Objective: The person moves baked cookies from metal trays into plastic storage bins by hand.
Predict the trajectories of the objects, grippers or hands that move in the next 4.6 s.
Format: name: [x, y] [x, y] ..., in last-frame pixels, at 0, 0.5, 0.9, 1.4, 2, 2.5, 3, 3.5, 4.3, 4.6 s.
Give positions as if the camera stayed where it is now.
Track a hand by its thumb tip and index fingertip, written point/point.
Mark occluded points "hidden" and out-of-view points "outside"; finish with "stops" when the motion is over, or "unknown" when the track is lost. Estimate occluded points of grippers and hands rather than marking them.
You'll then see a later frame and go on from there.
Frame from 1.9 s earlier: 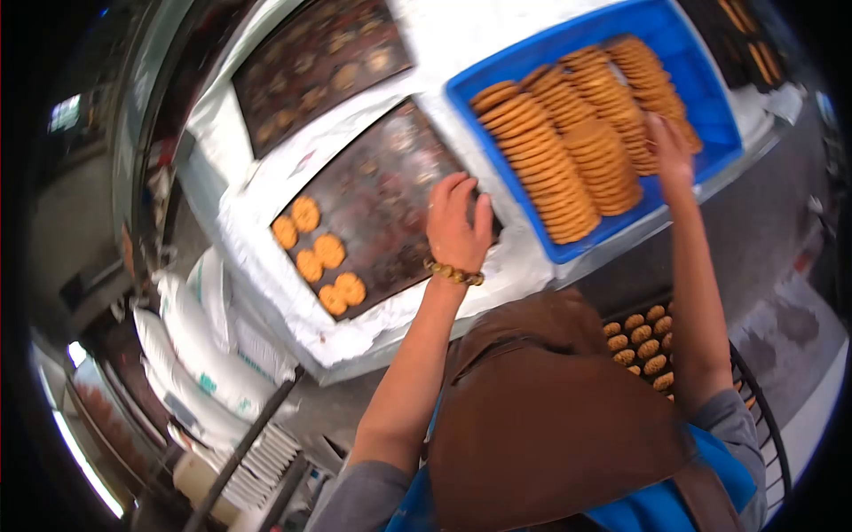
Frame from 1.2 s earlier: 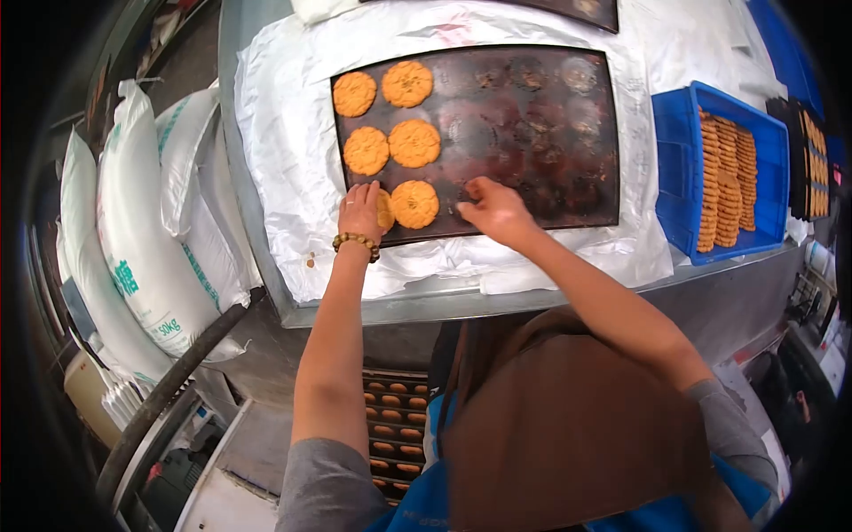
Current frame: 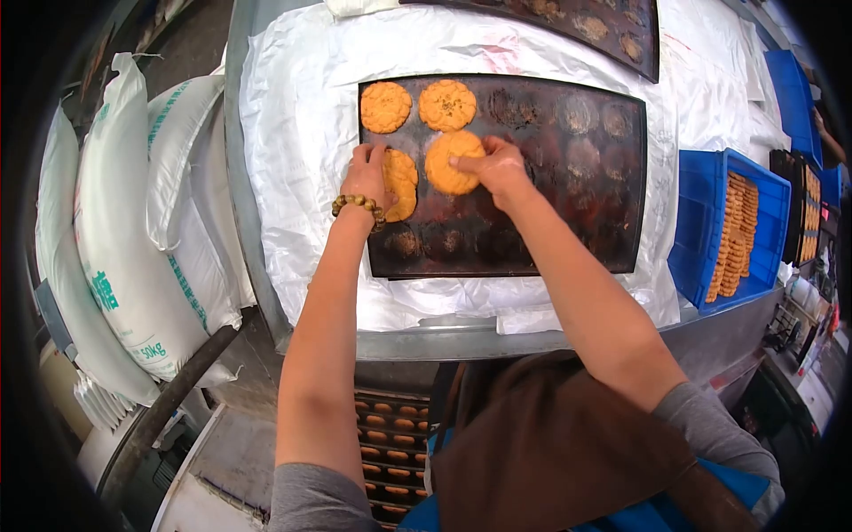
round golden cookie: [393, 194] [398, 182] [395, 125] [425, 138] hidden hidden hidden hidden hidden hidden
round golden cookie: [455, 162] [441, 117] [522, 147] [519, 188] [642, 262] [788, 243] [750, 214] [747, 211] [739, 206] hidden
left hand: [391, 199]/[380, 148] [395, 192]/[384, 152] [401, 122]/[377, 82] [431, 151]/[419, 116] [641, 222]/[635, 207] [747, 250]/[735, 220] [547, 319]/[527, 309] [551, 302]/[535, 292] [544, 296]/[534, 292] [510, 288]/[500, 287]
right hand: [449, 161]/[463, 146] [438, 117]/[462, 110] [528, 147]/[534, 141] [532, 194]/[531, 171] [676, 269]/[665, 232] [777, 258]/[799, 225] [750, 233]/[757, 199] [754, 199]/[743, 197] [747, 197]/[737, 200] [745, 185]/[742, 190]

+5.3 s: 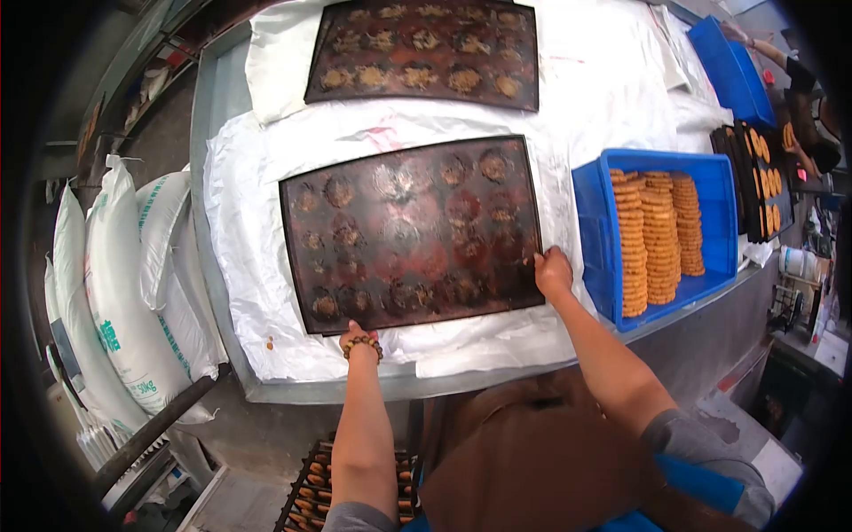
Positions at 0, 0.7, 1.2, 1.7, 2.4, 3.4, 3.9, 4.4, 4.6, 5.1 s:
reddish-brown metal baking tray: [410, 233] [404, 230] [421, 93] [428, 59] stops
round golden cookie: hidden hidden [397, 173] [402, 171] [401, 175] [460, 229] [464, 287] [464, 296] [466, 302] [455, 332]
round golden cookie: hidden hidden [506, 167] [506, 167] [494, 169] [516, 220] [520, 273] [507, 293] [514, 292] [666, 190]
left hand: [350, 321]/[362, 328] [322, 331]/[319, 324] [332, 136]/[335, 140] [404, 181]/[397, 154] [407, 174]/[395, 161] [461, 234]/[464, 197] [461, 293]/[465, 260] [464, 302]/[462, 271] [472, 311]/[463, 282] [464, 344]/[444, 322]
right hand: [537, 255]/[548, 257] [553, 252]/[550, 266] [541, 111]/[546, 126] [524, 117]/[530, 110] [487, 161]/[501, 152] [513, 218]/[519, 193] [524, 279]/[524, 255] [516, 299]/[518, 264] [527, 307]/[534, 273] [684, 204]/[683, 175]

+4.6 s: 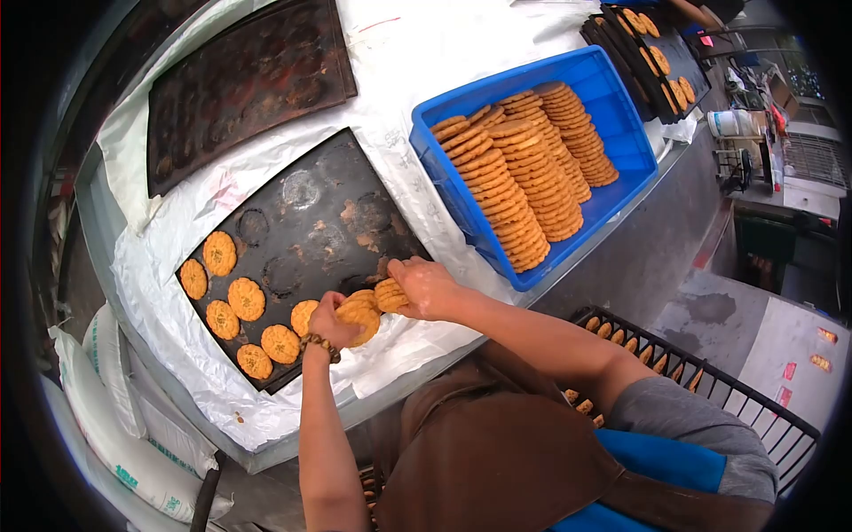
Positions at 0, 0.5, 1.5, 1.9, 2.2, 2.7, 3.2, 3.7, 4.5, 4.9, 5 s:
round golden cookie: [355, 321] [354, 355] [380, 329] [399, 288] [557, 198] [614, 180] [600, 188] [591, 195] hidden hidden hidden
round golden cookie: [393, 294] [513, 115] [494, 116] [497, 114] [497, 114] [497, 114] [497, 114] [497, 114] hidden hidden hidden
round golden cookie: [306, 318] [306, 318] [306, 318] [306, 318] [306, 318] [306, 318] [306, 318] [306, 318] [306, 318] [303, 336] [300, 338]
round golden cookie: [280, 343] [280, 343] [280, 343] [280, 343] [280, 343] [280, 343] [280, 343] [280, 343] [281, 341] [260, 358] [259, 362]
left hand: [362, 328]/[342, 303] [364, 364]/[338, 351] [391, 342]/[359, 325] [417, 310]/[378, 282] [566, 225]/[538, 178] [521, 168]/[487, 138] [327, 326]/[317, 320] [340, 363]/[324, 361] [289, 356]/[264, 327] [264, 368]/[241, 347] [259, 373]/[235, 350]
right hand: [403, 308]/[396, 271] [539, 123]/[520, 91] [511, 83]/[517, 98] [527, 87]/[534, 89] [606, 219]/[602, 138] [628, 187]/[618, 165] [598, 187]/[589, 179] [577, 175]/[578, 172] [313, 319]/[311, 293] [301, 335]/[294, 311] [297, 340]/[291, 318]

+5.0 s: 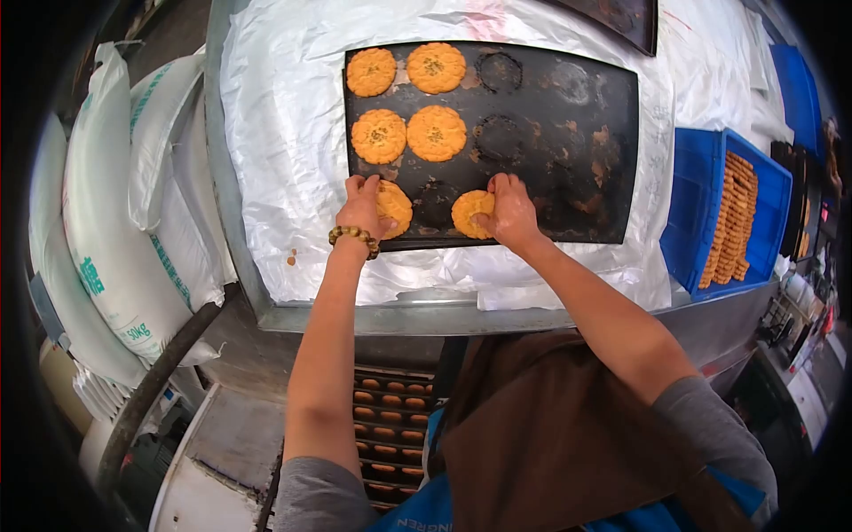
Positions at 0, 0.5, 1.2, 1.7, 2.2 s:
round golden cookie: [475, 214] [438, 141] [431, 73] [506, 145] [550, 178]
round golden cookie: [387, 210] [380, 153] [378, 115] [379, 82] [490, 129]
left hand: [392, 223]/[377, 180] [383, 181]/[373, 144] [383, 126]/[365, 84] [374, 94]/[350, 49] [478, 132]/[461, 102]
right hand: [481, 215]/[492, 189] [430, 145]/[447, 120] [424, 71]/[457, 51] [514, 138]/[521, 120] [585, 183]/[574, 148]

